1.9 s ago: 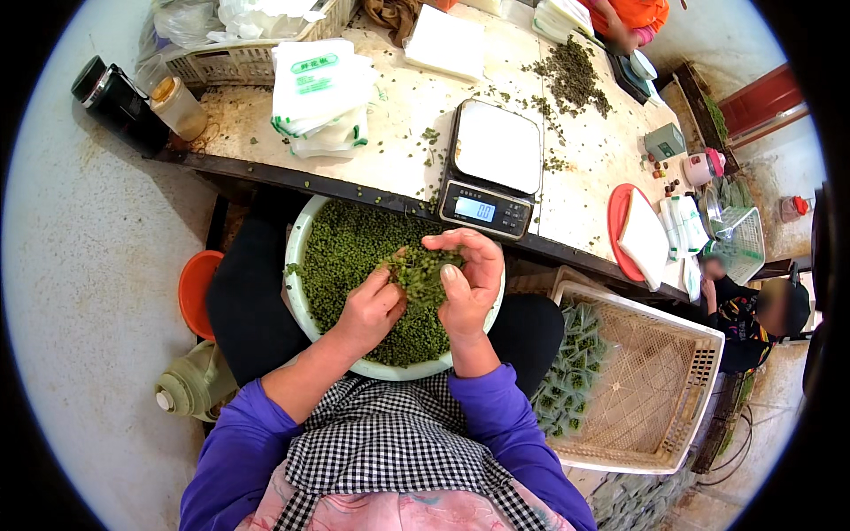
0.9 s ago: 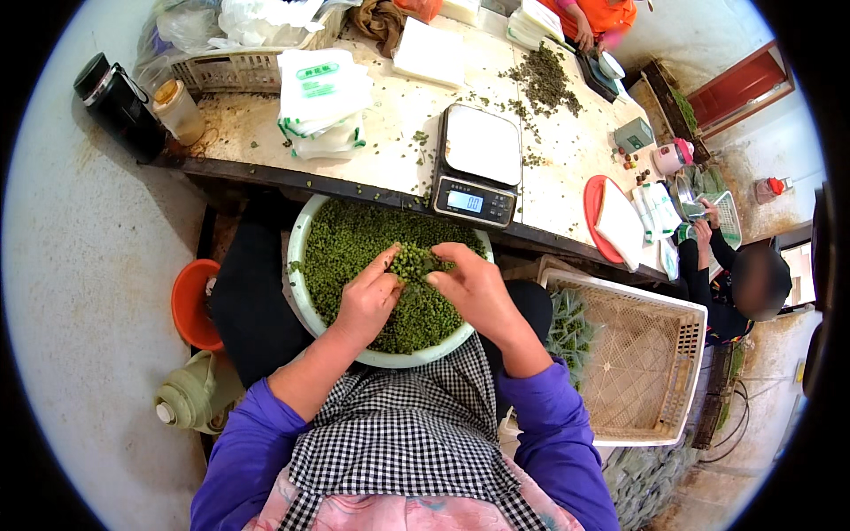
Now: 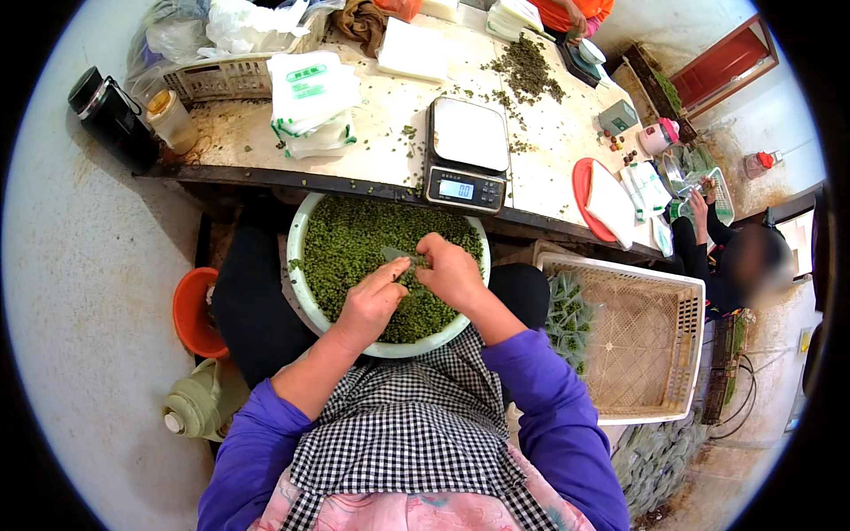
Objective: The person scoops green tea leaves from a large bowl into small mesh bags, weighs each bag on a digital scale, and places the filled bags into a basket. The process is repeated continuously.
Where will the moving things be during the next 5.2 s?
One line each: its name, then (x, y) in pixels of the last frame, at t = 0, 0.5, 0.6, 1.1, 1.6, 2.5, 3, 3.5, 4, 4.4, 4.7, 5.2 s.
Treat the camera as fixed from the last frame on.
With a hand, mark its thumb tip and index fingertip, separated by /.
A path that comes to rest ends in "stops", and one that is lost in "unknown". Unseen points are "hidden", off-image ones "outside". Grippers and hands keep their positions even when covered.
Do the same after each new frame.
small clear plastic bag: (404, 263) (402, 249) (386, 238) (377, 229) (399, 258) (464, 129) (464, 129) (464, 129) (464, 129) (464, 129) (464, 129) (455, 134)
left hand: (399, 290)/(400, 290) (375, 252)/(378, 242) (363, 248)/(364, 241) (352, 242)/(353, 236) (377, 253)/(383, 248) (424, 273)/(419, 264) (423, 255)/(423, 254) (415, 260)/(416, 245) (441, 179)/(453, 151) (441, 176)/(447, 149) (421, 235)/(419, 203) (400, 251)/(389, 211)
right hand: (417, 269)/(424, 250) (432, 246)/(423, 227) (443, 243)/(437, 213) (453, 244)/(454, 238) (415, 259)/(418, 245) (479, 224)/(478, 220) (431, 265)/(428, 258) (459, 169)/(468, 157) (459, 163)/(464, 163) (457, 197)/(467, 200) (461, 151)/(488, 129) (465, 141)/(475, 129)

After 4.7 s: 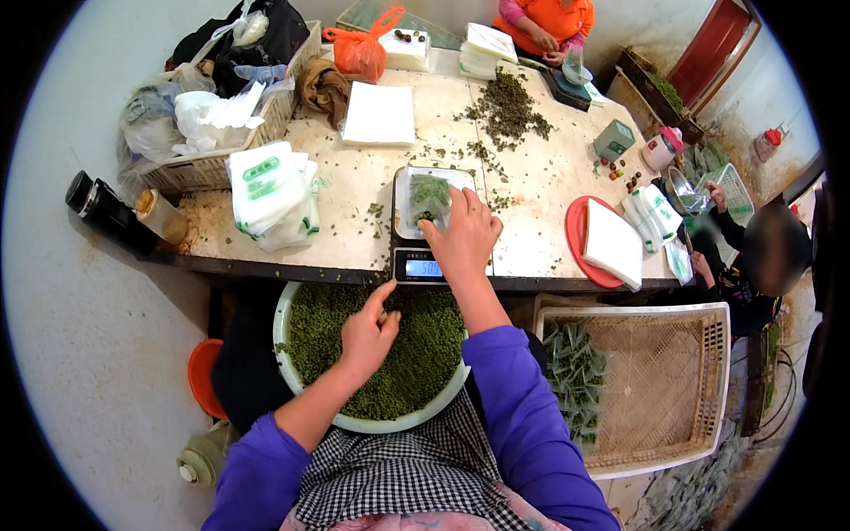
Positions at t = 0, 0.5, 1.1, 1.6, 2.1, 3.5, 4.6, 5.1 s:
small clear plastic bag: (429, 199) (422, 204) (393, 356) (384, 357) (569, 320) hidden hidden hidden
small clear plastic bag: hidden hidden hidden hidden hidden (265, 184) (339, 318) (327, 314)
left hand: (396, 315)/(390, 283) (374, 334)/(356, 297) (385, 365)/(381, 332) (376, 367)/(379, 345) (405, 374)/(410, 340) (283, 224)/(271, 224) (340, 338)/(334, 335) (323, 334)/(317, 333)
right hand: (429, 222)/(455, 194) (434, 209)/(443, 195) (395, 393)/(402, 369) (384, 396)/(389, 371) (574, 332)/(574, 338) (294, 212)/(306, 185) (401, 296)/(419, 272) (403, 366)/(394, 342)

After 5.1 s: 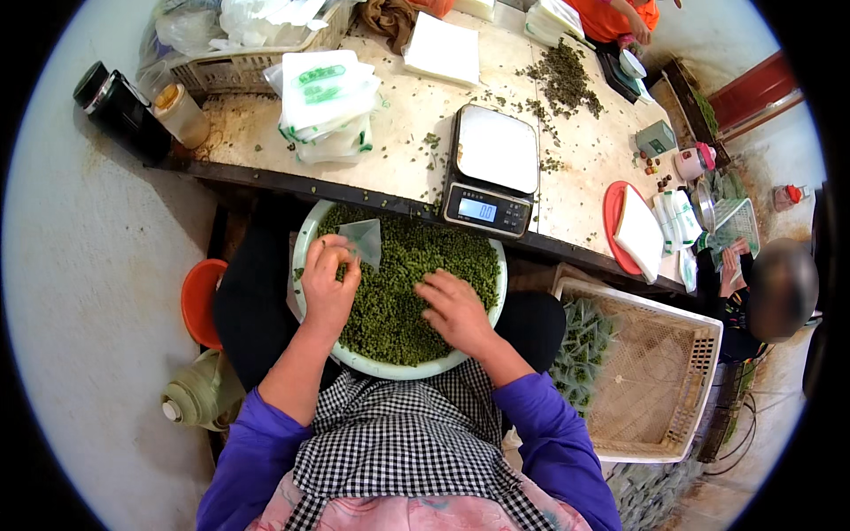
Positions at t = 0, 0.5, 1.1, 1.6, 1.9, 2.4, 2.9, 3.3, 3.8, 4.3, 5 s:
small clear plastic bag: (361, 242) (367, 247) (425, 273) (422, 274) (416, 270) (420, 271) (420, 274) (418, 276) (432, 264) (479, 150) (479, 150)
left hand: (352, 263)/(347, 261) (361, 264)/(354, 259) (413, 292)/(411, 284) (412, 299)/(414, 288) (408, 299)/(409, 291) (408, 291)/(405, 291) (409, 297)/(408, 293) (406, 295)/(406, 290) (388, 286)/(396, 273) (414, 282)/(413, 271) (426, 258)/(425, 246)
right hand: (428, 310)/(425, 282) (404, 318)/(402, 289) (482, 250)/(496, 226) (447, 269)/(470, 239) (425, 274)/(439, 249) (425, 287)/(436, 253) (433, 271)/(434, 251) (435, 288)/(436, 277) (451, 256)/(455, 252) (496, 207)/(497, 202) (491, 267)/(489, 261)

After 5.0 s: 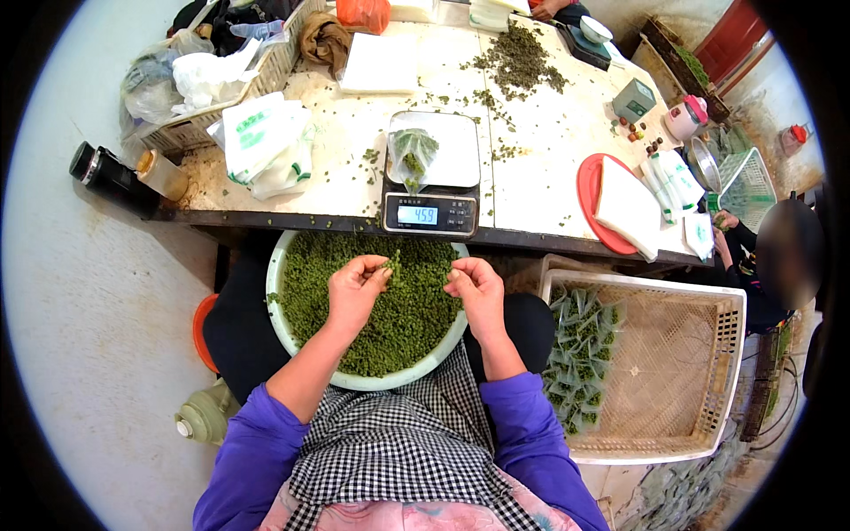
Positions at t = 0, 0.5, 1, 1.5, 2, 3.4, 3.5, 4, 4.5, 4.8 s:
small clear plastic bag: (413, 157) (413, 157) (413, 157) (413, 157) (413, 157) (414, 153) (417, 154) (377, 239) (379, 302) (383, 305)
left hand: (386, 271)/(384, 259) (401, 173)/(398, 166) (416, 279)/(408, 265) (406, 289)/(400, 284) (406, 170)/(403, 164) (361, 288)/(358, 269) (360, 287)/(359, 270) (359, 280)/(340, 241) (375, 314)/(367, 281) (379, 319)/(376, 282)
right hand: (453, 271)/(452, 265) (447, 276)/(447, 270) (443, 277)/(443, 270) (440, 277)/(441, 272) (434, 277)/(437, 272) (418, 181)/(444, 149) (422, 174)/(445, 145) (405, 239)/(410, 226) (377, 347)/(393, 309) (383, 355)/(399, 308)

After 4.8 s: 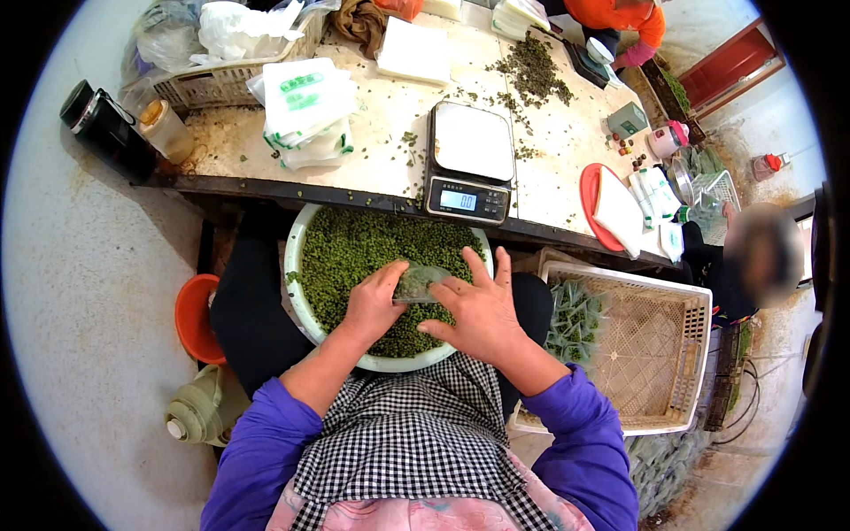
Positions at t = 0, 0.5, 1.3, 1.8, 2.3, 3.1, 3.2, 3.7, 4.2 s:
small clear plastic bag: (420, 284) (417, 286) (416, 290) (433, 314) hidden hidden hidden hidden hidden
small clear plastic bag: hidden hidden hidden hidden hidden hidden hidden (300, 95) (382, 218)
left hand: (402, 301)/(404, 263) (404, 300)/(406, 266) (397, 295)/(405, 271) (422, 328)/(434, 291) (414, 298)/(424, 274) (319, 171)/(317, 153) (302, 142)/(299, 125) (306, 135)/(296, 137) (394, 270)/(392, 270)
right hand: (422, 334)/(434, 287) (418, 338)/(414, 299) (404, 326)/(405, 296) (445, 331)/(439, 327) (628, 294)/(622, 293) (583, 249)/(583, 241) (545, 220)/(545, 212) (335, 127)/(354, 91) (401, 222)/(405, 220)

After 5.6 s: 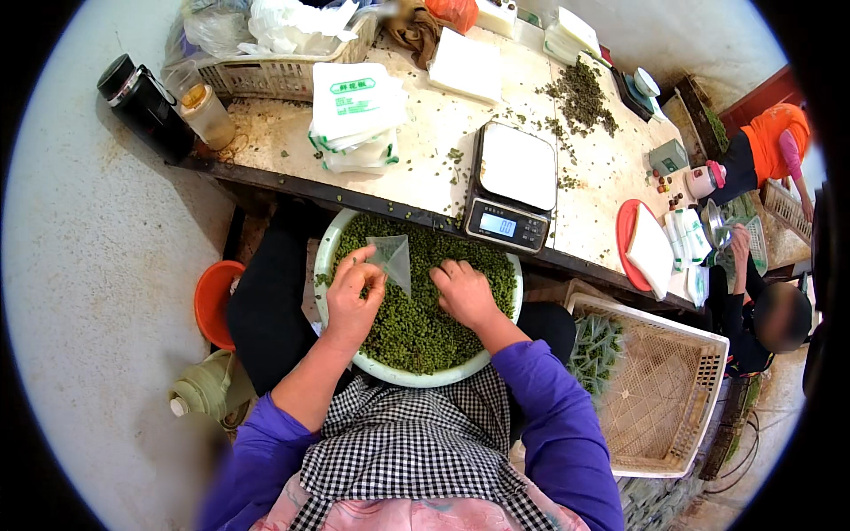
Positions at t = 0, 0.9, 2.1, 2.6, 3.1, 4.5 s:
small clear plastic bag: (390, 260) (441, 284) (433, 284) (435, 287) (438, 293) (506, 158)
left hand: (379, 277)/(375, 273) (426, 312)/(428, 304) (421, 310)/(419, 306) (422, 312)/(423, 311) (427, 315)/(429, 311) (438, 270)/(435, 263)
right hand: (443, 298)/(435, 276) (454, 284)/(483, 251) (443, 298)/(449, 267) (448, 287)/(454, 272) (448, 293)/(454, 269) (533, 230)/(534, 222)

